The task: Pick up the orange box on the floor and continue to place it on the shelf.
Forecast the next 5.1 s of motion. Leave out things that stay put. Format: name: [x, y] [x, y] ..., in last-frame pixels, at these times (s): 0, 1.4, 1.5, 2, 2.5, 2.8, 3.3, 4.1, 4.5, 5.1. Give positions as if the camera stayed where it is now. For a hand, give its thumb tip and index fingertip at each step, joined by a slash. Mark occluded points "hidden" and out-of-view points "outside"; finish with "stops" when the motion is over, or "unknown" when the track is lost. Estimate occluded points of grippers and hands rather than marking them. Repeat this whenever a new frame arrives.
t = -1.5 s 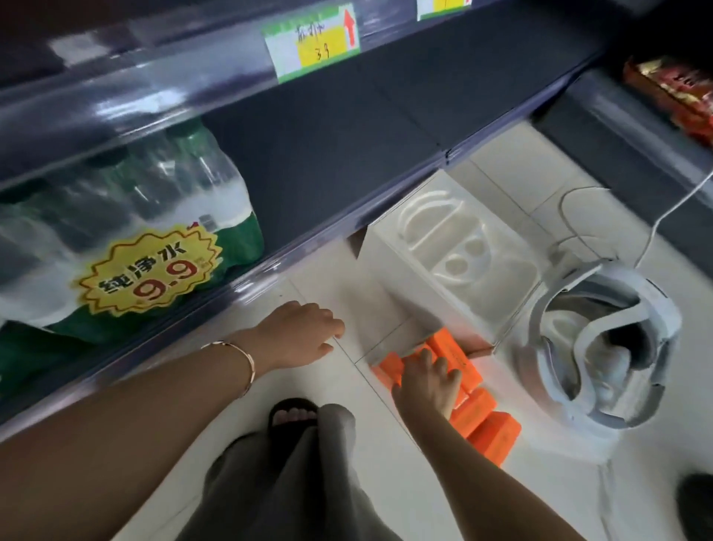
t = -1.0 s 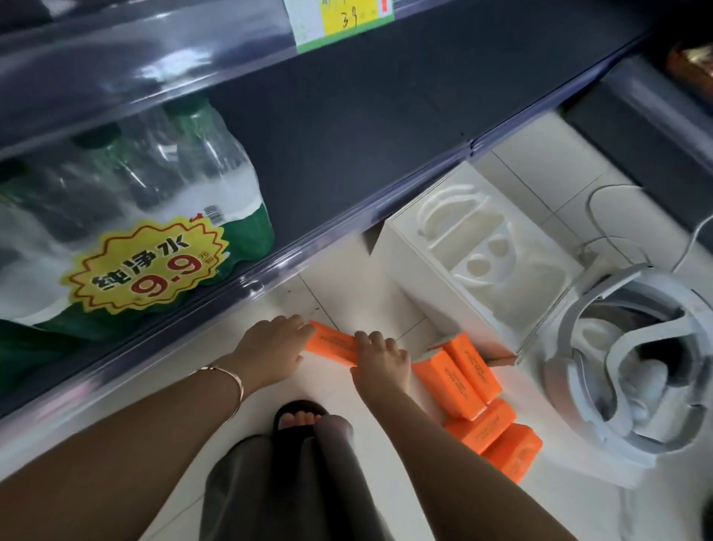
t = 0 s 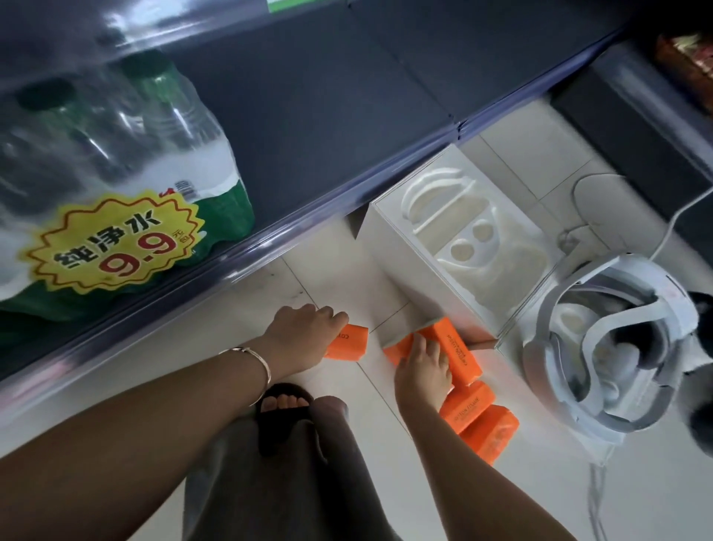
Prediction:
orange tissue box: [342, 341] hidden hidden hidden hidden outside outside outside stops
orange tissue box: [412, 357] hidden hidden outside hidden hidden hidden hidden hidden hidden
orange tissue box: [455, 349] [455, 349] [455, 349] [455, 349] [455, 349] [455, 349] [455, 349] [455, 349] [442, 345] [368, 318]

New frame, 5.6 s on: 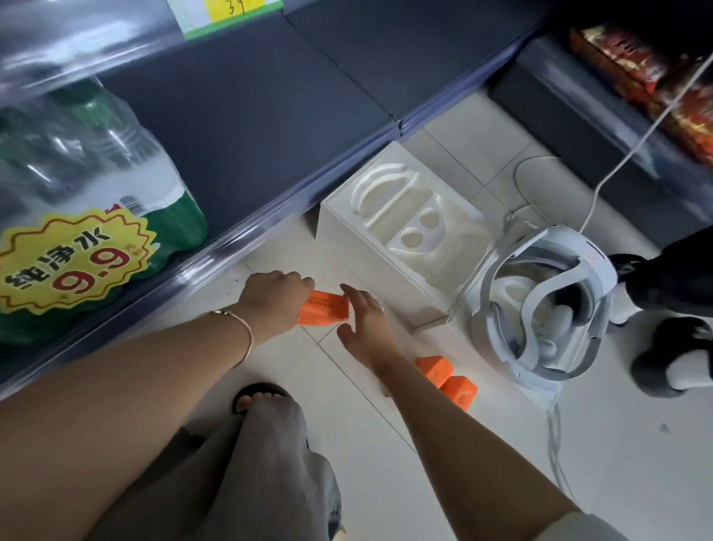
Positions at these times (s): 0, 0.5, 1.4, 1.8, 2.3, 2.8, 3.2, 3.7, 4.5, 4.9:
orange tissue box: [320, 309] [375, 347] [318, 239] hidden hidden hidden hidden hidden outside outside
orange tissue box: [431, 371] [414, 387] [367, 262] [343, 149] outside outside outside outside stops
left hand: [295, 299]/[301, 285] [353, 335]/[360, 313] [279, 243]/[276, 213] unknown
right hand: [343, 325]/[343, 288] [423, 403]/[408, 361] [358, 268]/[381, 258] [336, 120]/[390, 109] unknown

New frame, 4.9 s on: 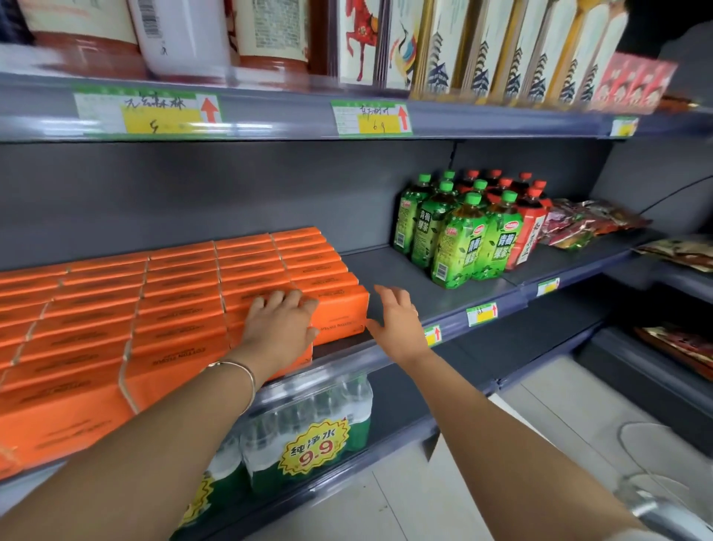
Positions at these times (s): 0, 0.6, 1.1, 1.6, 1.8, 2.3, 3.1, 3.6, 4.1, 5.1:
orange tissue box: outside outside outside outside outside [492, 482] [374, 337] [345, 324] [338, 325] [358, 322]
left hand: [318, 323]/[318, 295] [543, 539]/[542, 530] outside outside outside [479, 479]/[471, 442] [353, 350]/[359, 299] [302, 335]/[322, 285] [297, 327]/[314, 291] [195, 359]/[186, 318]
right hand: [371, 320]/[377, 286] outside/[566, 523] outside outside outside [499, 488]/[488, 439] [398, 349]/[386, 311] [368, 326]/[355, 295] [358, 325]/[363, 283] [222, 365]/[217, 312]

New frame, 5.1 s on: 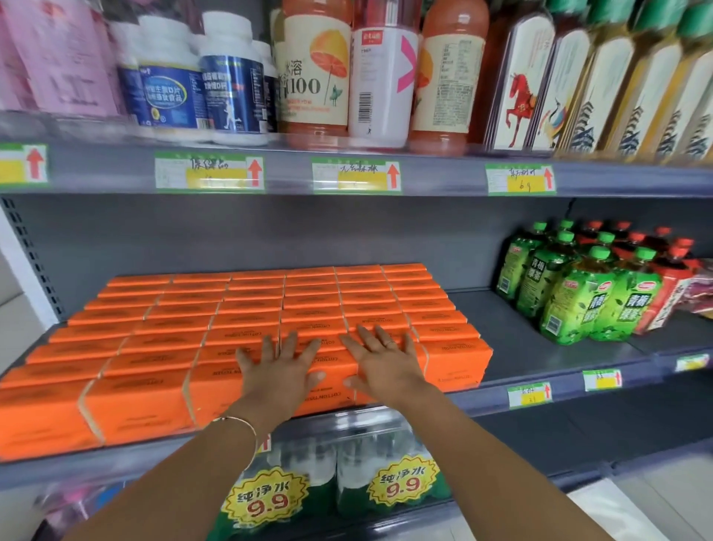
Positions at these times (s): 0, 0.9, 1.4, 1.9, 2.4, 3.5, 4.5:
left hand: [326, 368]/[320, 331] [341, 332]/[325, 311] [344, 333]/[328, 311] [220, 336]/[216, 313] [93, 330]/[79, 310] [86, 327]/[77, 310] [176, 352]/[181, 336]
right hand: [344, 378]/[343, 330] [347, 327]/[356, 306] [348, 324]/[361, 305] [250, 340]/[260, 314] [135, 341]/[169, 315] [131, 340]/[166, 310] [187, 357]/[202, 330]

